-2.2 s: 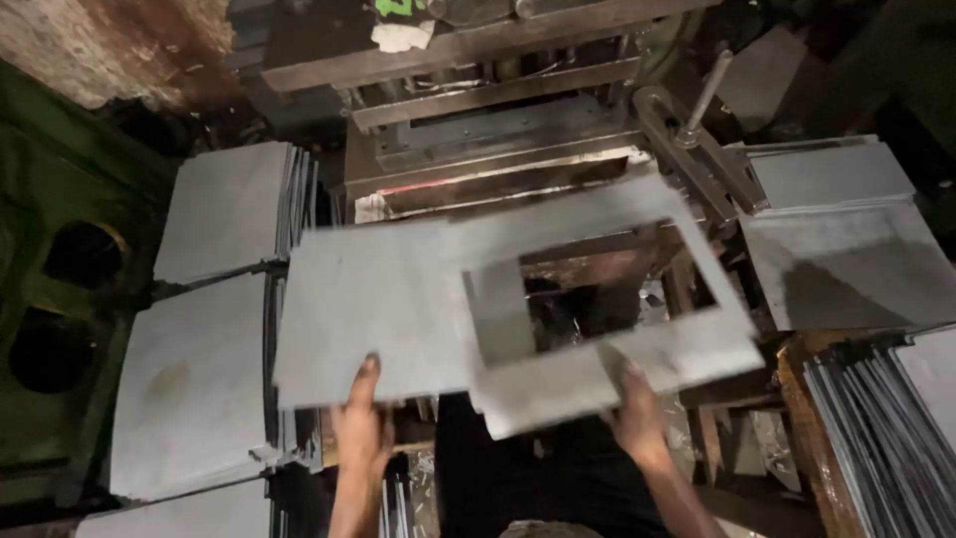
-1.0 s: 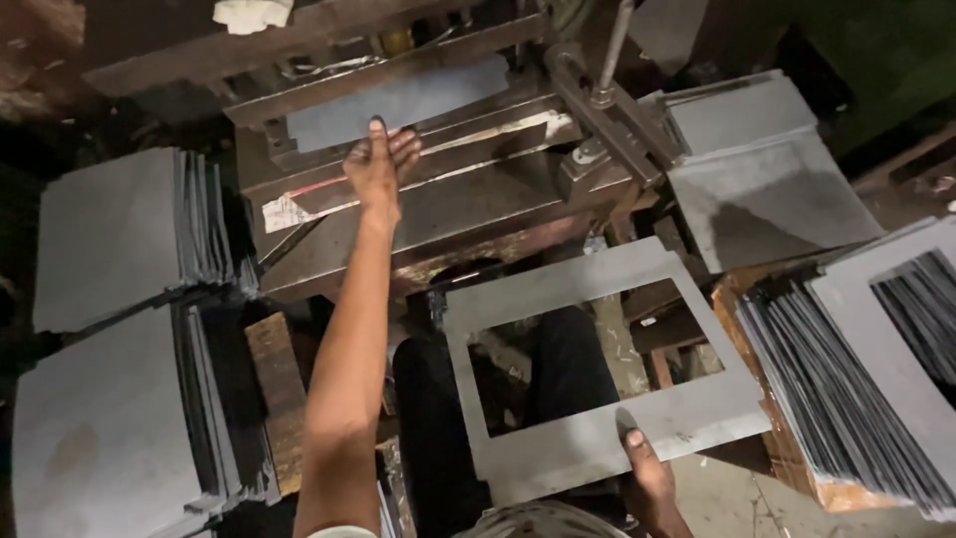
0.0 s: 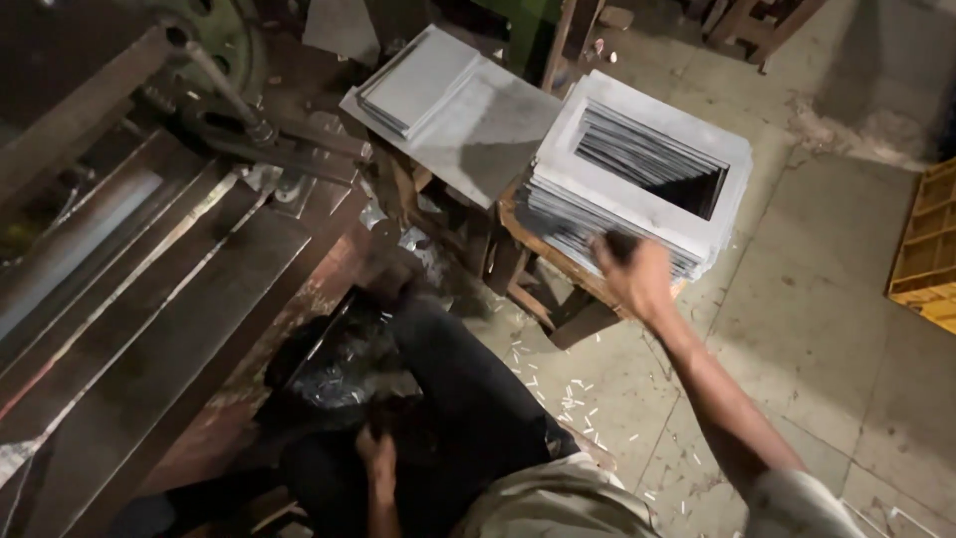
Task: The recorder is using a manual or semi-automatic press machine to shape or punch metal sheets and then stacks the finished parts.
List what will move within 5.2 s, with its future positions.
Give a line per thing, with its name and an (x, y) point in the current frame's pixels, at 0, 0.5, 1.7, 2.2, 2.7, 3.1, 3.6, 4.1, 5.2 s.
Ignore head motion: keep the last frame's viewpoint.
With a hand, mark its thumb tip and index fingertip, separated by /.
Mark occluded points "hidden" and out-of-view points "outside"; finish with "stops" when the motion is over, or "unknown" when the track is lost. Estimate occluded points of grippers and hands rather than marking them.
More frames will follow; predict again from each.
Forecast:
grey metal sheet: (75, 254) (75, 254) (75, 254) (57, 266) (139, 306) (369, 351) (462, 334) (452, 382) (725, 117)
grey metal sheet: hidden hidden outside outside outside (99, 498) (43, 306) (41, 291) (55, 245)
left hand: (384, 410)/(380, 408) (382, 432)/(382, 422) outside outside outside outside (48, 350)/(58, 333) (27, 311)/(68, 311) (363, 425)/(361, 418)
right hand: (589, 242)/(594, 245) (576, 227)/(616, 178) (371, 401)/(366, 398) (90, 246)/(108, 291) (229, 332)/(234, 356) (454, 381)/(441, 404) (551, 415)/(538, 408) (523, 422)/(514, 405) (743, 196)/(699, 214)

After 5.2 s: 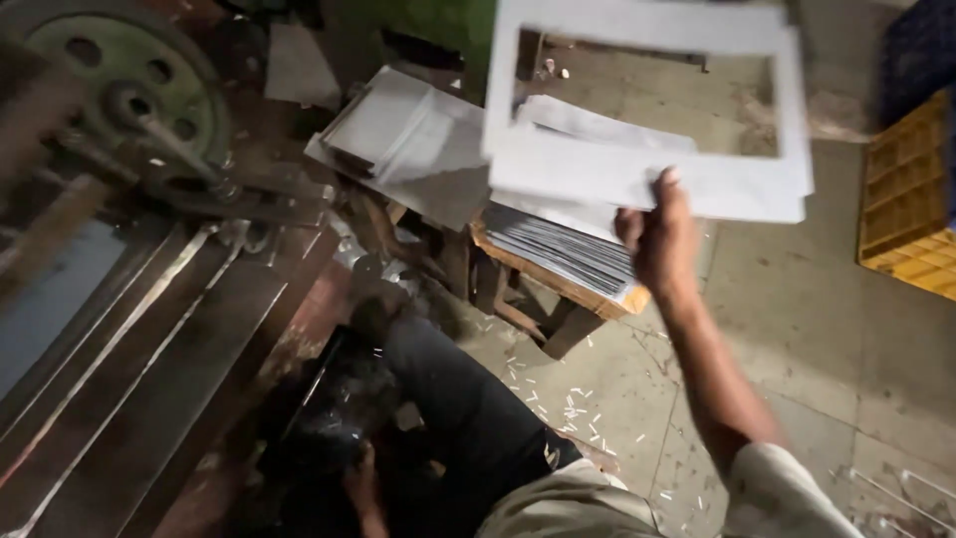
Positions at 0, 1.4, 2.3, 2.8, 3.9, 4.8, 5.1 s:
grey metal sheet: (647, 102) (515, 195) stops
grey metal sheet: (52, 299) (52, 299) (52, 299) (52, 299) (402, 328) (434, 359) (465, 342)
grey metal sheet: outside outside outside outside (53, 454) (16, 331) (32, 317)
left hand: (369, 448)/(367, 442) (382, 461)/(375, 453) outside outside (98, 517)/(96, 508) (22, 353)/(64, 343) (278, 372)/(283, 366)
right hand: (678, 169)/(645, 192) (419, 308)/(427, 302) (319, 474)/(318, 471) (106, 327)/(131, 371) (476, 363)/(464, 373) (495, 383)/(485, 383) (529, 374)/(510, 389)

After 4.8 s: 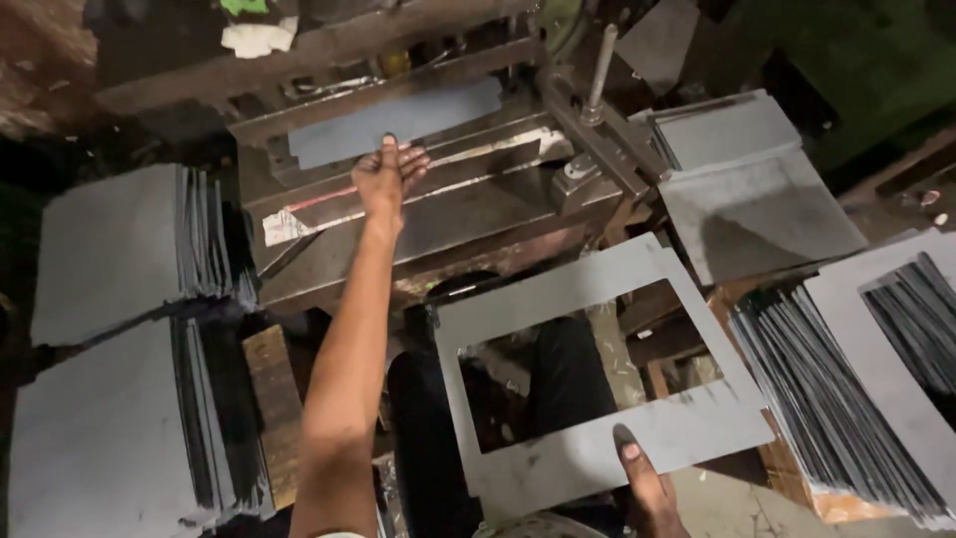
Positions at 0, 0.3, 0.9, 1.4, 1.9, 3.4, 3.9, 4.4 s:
grey metal sheet: (595, 374) (637, 389) outside outside (953, 359) hidden (854, 319) (854, 319)
grey metal sheet: (396, 123) (407, 120) (407, 120) (407, 120) (407, 120) (407, 120) (420, 131) (559, 288)
grey metal sheet: (102, 441) hidden hidden hidden hidden (46, 434) (350, 401) (345, 308)
left hand: (390, 139)/(408, 150) (491, 278)/(491, 274) (484, 375)/(478, 371) (486, 374)/(482, 372) (479, 380)/(473, 374) outside (308, 462)/(304, 453) (329, 362)/(308, 352)
right hand: (632, 445)/(616, 432) (676, 473)/(639, 462) (881, 405)/(827, 415) (807, 369)/(911, 346) (798, 369)/(890, 336) (487, 236)/(486, 237) (424, 141)/(427, 162) (578, 403)/(594, 371)

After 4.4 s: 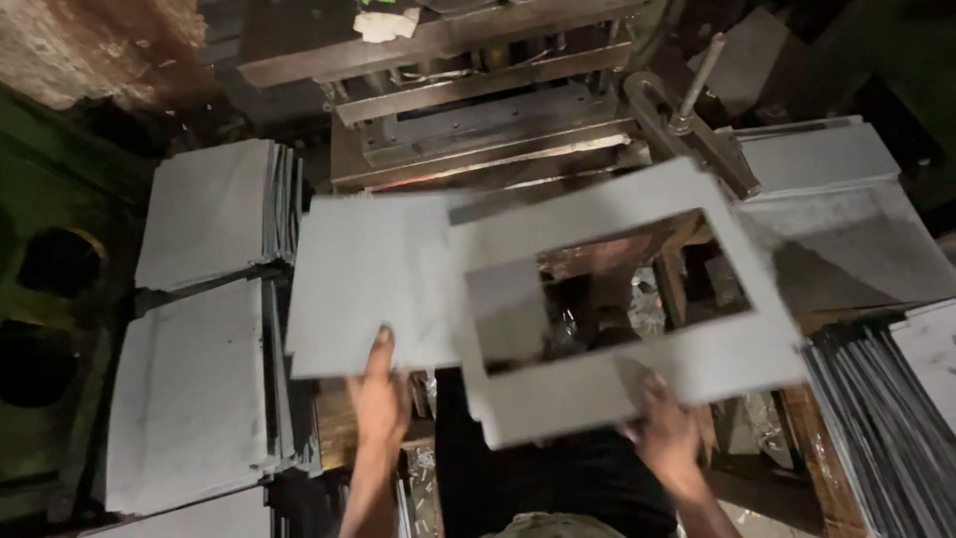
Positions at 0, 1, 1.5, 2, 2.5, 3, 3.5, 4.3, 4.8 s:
grey metal sheet: (615, 294) (637, 378) (686, 415) outside (912, 341) stops
grey metal sheet: (411, 284) (484, 114) (486, 110) (486, 110) (486, 110) (486, 110) (486, 110) (486, 110) (494, 122)
grey metal sheet: (187, 396) (187, 396) (187, 396) (187, 396) (187, 396) (187, 396) (172, 381) (110, 345) (373, 375)
left hand: (390, 333)/(368, 323) (467, 126)/(474, 140) (547, 282)/(547, 281) (527, 374)/(522, 364) (524, 374)/(523, 372) (523, 382)/(522, 373) (233, 319)/(174, 318) (64, 455)/(76, 470) (328, 430)/(323, 439)
right hand: (622, 412)/(643, 382) (669, 448)/(663, 439) (721, 495)/(699, 475) outside (925, 415)/outside (831, 383)/(910, 381) (583, 376)/(587, 364) (534, 222)/(521, 225) (493, 135)/(482, 159)

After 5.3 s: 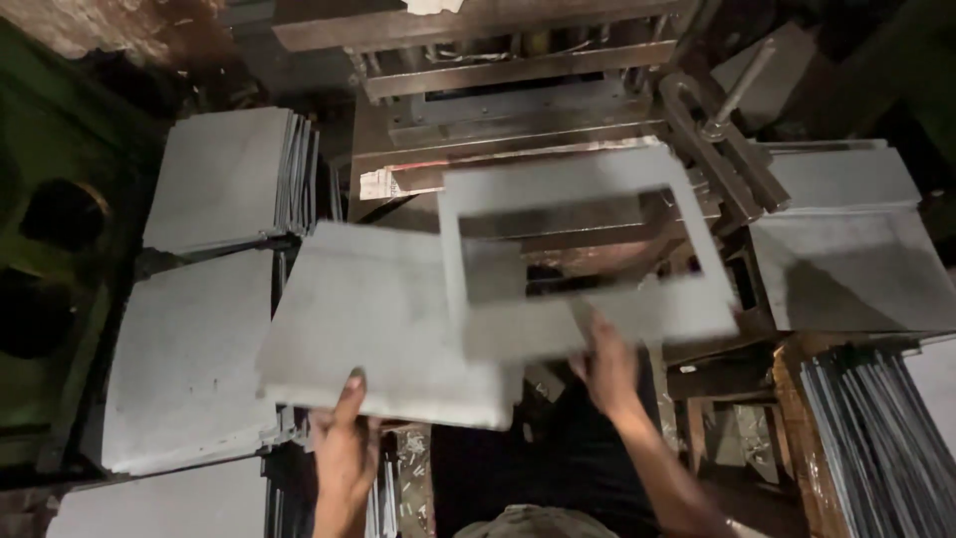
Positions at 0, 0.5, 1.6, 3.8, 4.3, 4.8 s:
grey metal sheet: (580, 250) (695, 371) (768, 434) outside outside outside
grey metal sheet: (391, 321) (499, 137) (507, 101) stops
left hand: (360, 380)/(341, 379) (471, 175)/(464, 201) (541, 342)/(540, 346) unknown
right hand: (593, 335)/(588, 325) (686, 461)/(667, 457) (742, 511)/(710, 506) outside outside outside

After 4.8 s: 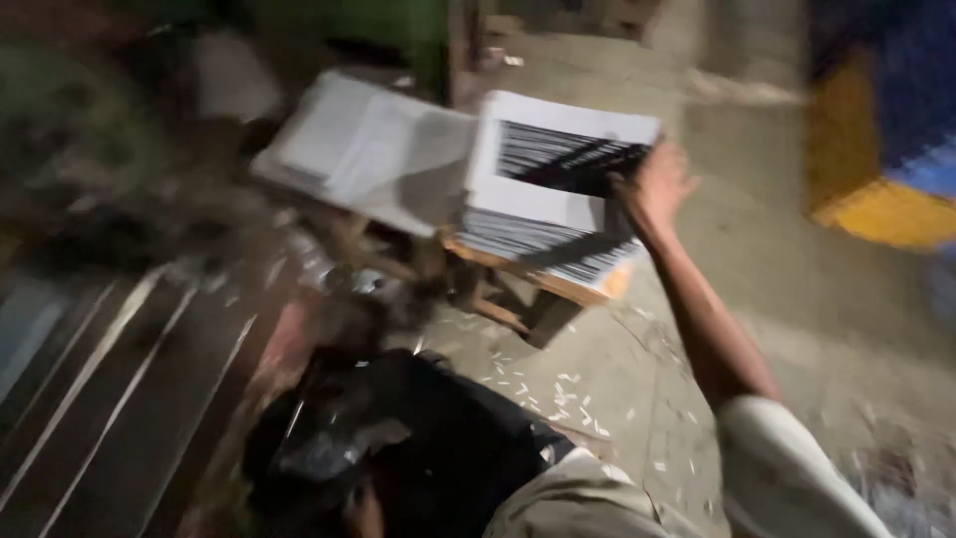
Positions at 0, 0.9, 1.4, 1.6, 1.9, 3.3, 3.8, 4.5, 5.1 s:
grey metal sheet: (27, 336) (27, 336) (27, 336) (27, 336) (28, 384) (408, 377) (418, 402) (509, 239) (558, 156)
left hand: (371, 482)/(373, 483) outside outside outside outside (33, 435)/(57, 429) outside/(20, 412) (338, 434)/(347, 427) (368, 472)/(365, 473)
right hand: (603, 182)/(660, 133) (399, 490)/(378, 471) (351, 491)/(342, 481) (237, 455)/(240, 465) outside/(39, 446) (470, 399)/(465, 398) (479, 415)/(472, 404) (550, 292)/(524, 315) (522, 229)/(539, 186)

